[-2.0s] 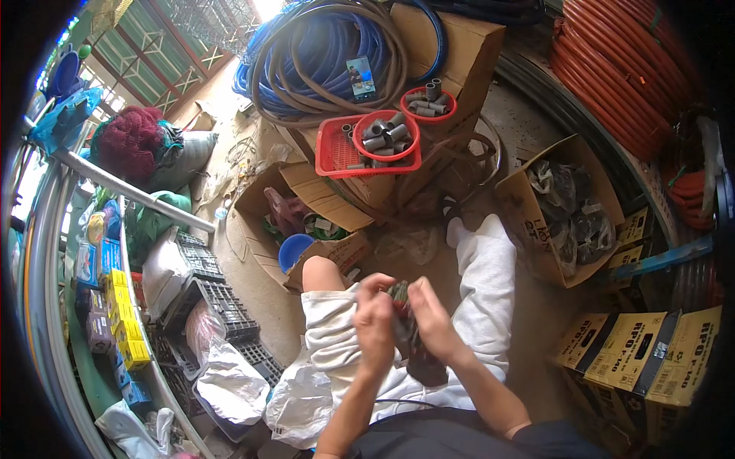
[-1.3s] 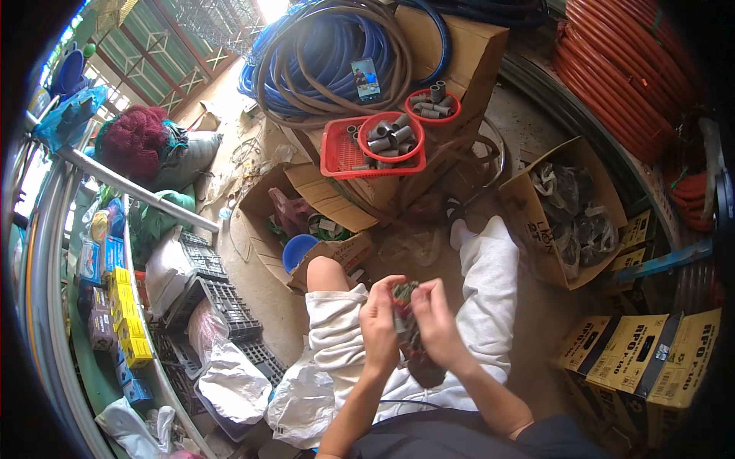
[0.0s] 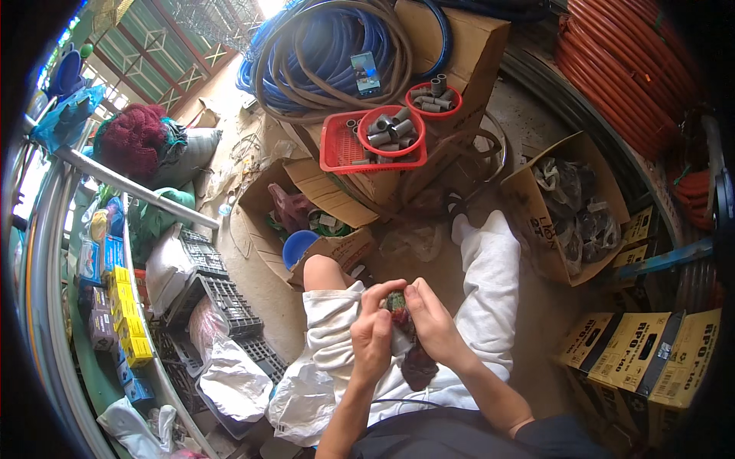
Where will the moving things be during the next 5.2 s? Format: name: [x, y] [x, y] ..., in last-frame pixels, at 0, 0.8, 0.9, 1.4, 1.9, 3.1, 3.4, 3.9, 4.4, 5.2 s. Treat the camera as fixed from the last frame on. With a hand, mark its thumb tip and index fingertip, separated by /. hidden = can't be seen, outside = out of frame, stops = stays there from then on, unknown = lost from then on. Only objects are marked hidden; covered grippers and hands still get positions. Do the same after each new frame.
dark green and red rag: [411, 344] [407, 341] [398, 347] [411, 345] [398, 354] [401, 369] [401, 351] [421, 341] [402, 343] [435, 293]
grey PVC pipe fitting: [396, 337] [389, 329] [391, 330] [400, 334] [369, 312] [366, 322] [375, 314] [396, 314] [402, 295] [394, 307]
left hand: [386, 311]/[401, 320] [381, 301]/[400, 300] [367, 294]/[385, 286] [385, 306]/[403, 315] [344, 289]/[366, 277] [336, 283]/[364, 289] [346, 287]/[375, 302] [408, 322]/[395, 290] [398, 299]/[400, 284] [384, 304]/[386, 287]
right hand: [406, 293]/[410, 306] [405, 297]/[409, 300] [397, 304]/[400, 309] [405, 290]/[411, 296] [396, 320]/[405, 324] [396, 319]/[400, 330] [402, 319]/[407, 319] [437, 297]/[434, 301] [404, 336]/[416, 332] [435, 298]/[449, 271]

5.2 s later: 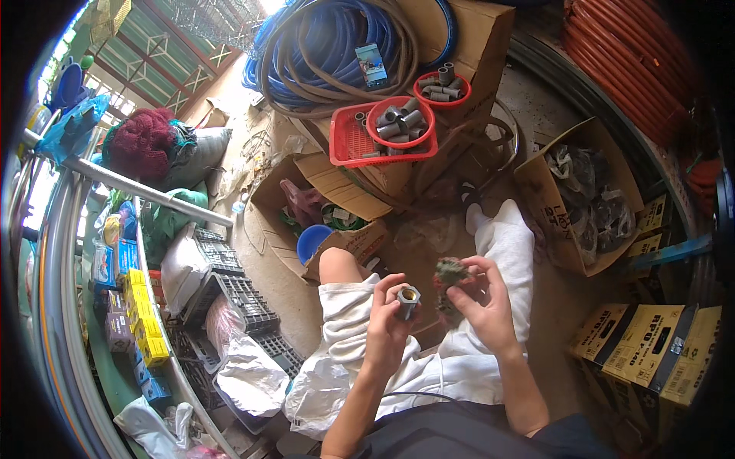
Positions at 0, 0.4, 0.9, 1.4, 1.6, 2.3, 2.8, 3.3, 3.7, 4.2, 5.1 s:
dark green and red rag: [449, 287] [415, 292] [412, 293] [424, 297] [426, 330] [444, 320] [435, 361] [430, 335] [434, 331] [436, 328] [426, 311]
grey PVC pipe fitting: [408, 302] [394, 311] [380, 315] [381, 309] [410, 305] [430, 313] [422, 331] [420, 325] [429, 331] [430, 329] [426, 324]
left hand: [397, 299]/[400, 281] [414, 311]/[412, 290] [401, 303]/[397, 293] [356, 301]/[381, 293] [404, 307]/[414, 287] [431, 319]/[429, 304] [423, 346]/[421, 336] [420, 337]/[421, 328] [433, 346]/[426, 339] [428, 348]/[430, 335] [431, 334]/[428, 328]
right hand: [449, 292]/[462, 265] [434, 312]/[434, 268] [434, 308]/[447, 296] [443, 284]/[441, 270] [431, 290]/[416, 279] [456, 269]/[413, 280] [425, 296]/[395, 323] [432, 289]/[410, 298] [430, 296]/[414, 300] [430, 294]/[416, 308] [434, 284]/[421, 296]

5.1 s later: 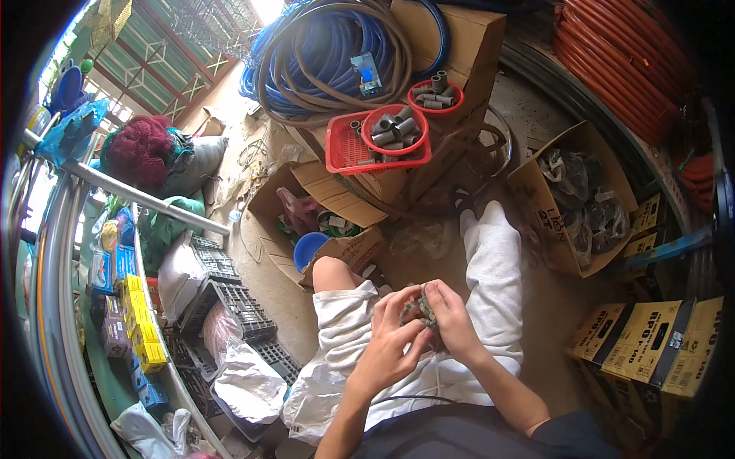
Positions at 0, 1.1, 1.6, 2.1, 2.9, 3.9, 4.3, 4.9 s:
dark green and red rag: [423, 312] [423, 314] [431, 311] [417, 331] [407, 313] [387, 291] [394, 286] [422, 298]
grey PVC pipe fitting: [423, 325] [425, 326] [429, 324] [403, 312] [397, 316] [370, 294] [384, 301] [408, 312]
left hand: [428, 334]/[425, 329] [433, 342]/[427, 333] [438, 340]/[430, 327] [412, 331]/[411, 319] [406, 331]/[403, 323] [385, 295]/[390, 298] [407, 304]/[405, 303] [429, 328]/[423, 321]
right hand: [430, 285]/[417, 297] [431, 285]/[424, 300] [433, 283]/[424, 299] [411, 280]/[397, 299] [405, 292]/[398, 298] [405, 295]/[403, 287] [417, 286]/[408, 279] [437, 268]/[409, 274]

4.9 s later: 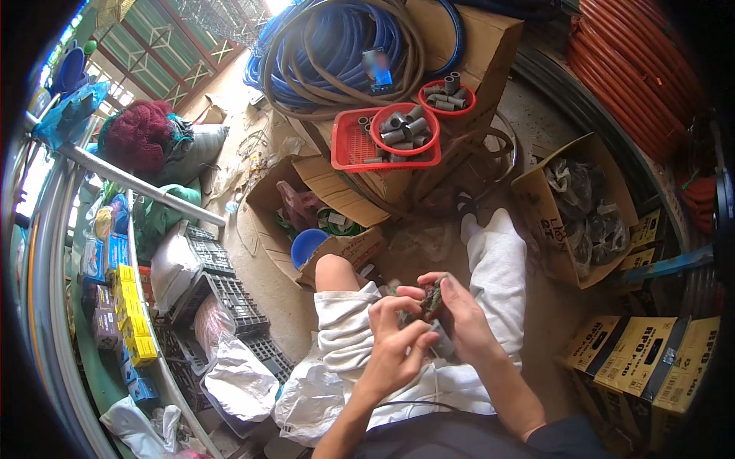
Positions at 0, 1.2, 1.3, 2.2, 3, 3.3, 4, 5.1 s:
dark green and red rag: [430, 308] [400, 347] [402, 350] [444, 352] [410, 318] [403, 325] [405, 334] [392, 283]
grey PVC pipe fitting: [413, 321] hidden hidden hidden [393, 295] [388, 295] [385, 304] [399, 140]
left hand: [435, 338]/[429, 331] [400, 344]/[399, 328] [399, 344]/[398, 329] [411, 328]/[406, 322] [398, 302]/[399, 306] [397, 303]/[395, 306] [394, 320]/[396, 318] [396, 144]/[392, 142]
right hand: [447, 278]/[417, 282] [401, 330]/[401, 320] [401, 333]/[404, 325] [412, 332]/[398, 331] [398, 315]/[408, 304] [406, 304]/[396, 311] [406, 298]/[391, 316] [394, 269]/[404, 276]

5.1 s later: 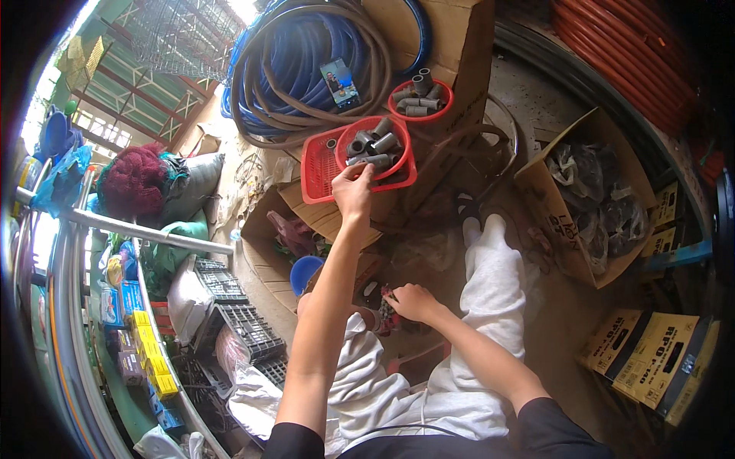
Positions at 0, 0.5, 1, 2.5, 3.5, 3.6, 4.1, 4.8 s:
dark green and red rag: [388, 310] [391, 296] [388, 299] [394, 342] [408, 331] [406, 335] [406, 352] [403, 358]
grey PVC pipe fitting: [354, 186] [354, 186] [352, 186] hidden [397, 323] [394, 323] [386, 318] [381, 327]
left hand: [373, 166]/[369, 164] [342, 187]/[340, 174] [348, 190]/[348, 185] [384, 306]/[396, 307] [388, 304]/[393, 303] [385, 303]/[392, 303] [386, 298]/[390, 292] [372, 300]/[378, 301]
right hand: [389, 297]/[402, 300] [389, 288]/[403, 294] [389, 292]/[403, 296] [386, 316]/[402, 315] [401, 306]/[412, 302] [403, 308]/[412, 306] [403, 307]/[403, 310] [398, 314]/[405, 316]

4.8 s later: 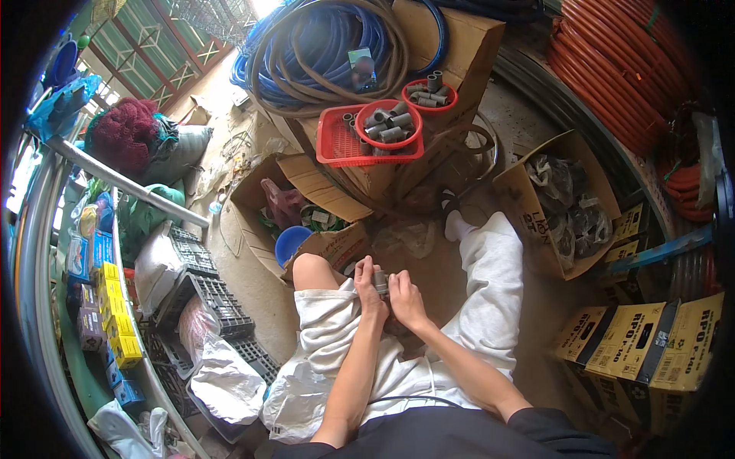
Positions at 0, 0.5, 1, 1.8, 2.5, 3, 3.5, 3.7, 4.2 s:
dark green and red rag: [396, 319] [396, 322] [415, 310] [417, 326] [440, 316] [403, 305] [434, 286] [413, 311] [442, 301]
grey PVC pipe fitting: [380, 281] [378, 290] hidden hidden [380, 309] [383, 306] [387, 302] hidden hidden
left hand: [369, 259]/[374, 261] [364, 265]/[374, 264] [394, 281]/[400, 264] [401, 281]/[412, 271] [355, 280]/[365, 275] [404, 294]/[394, 282] [355, 275]/[365, 271] [355, 265]/[369, 258] [406, 273]/[416, 270]
right hand: [394, 273]/[397, 278] [391, 270]/[396, 275] [419, 278]/[427, 283] [429, 294]/[432, 294] [456, 270]/[449, 260] [430, 297]/[415, 265] [428, 263]/[434, 251] [448, 267]/[398, 259] [471, 258]/[443, 257]

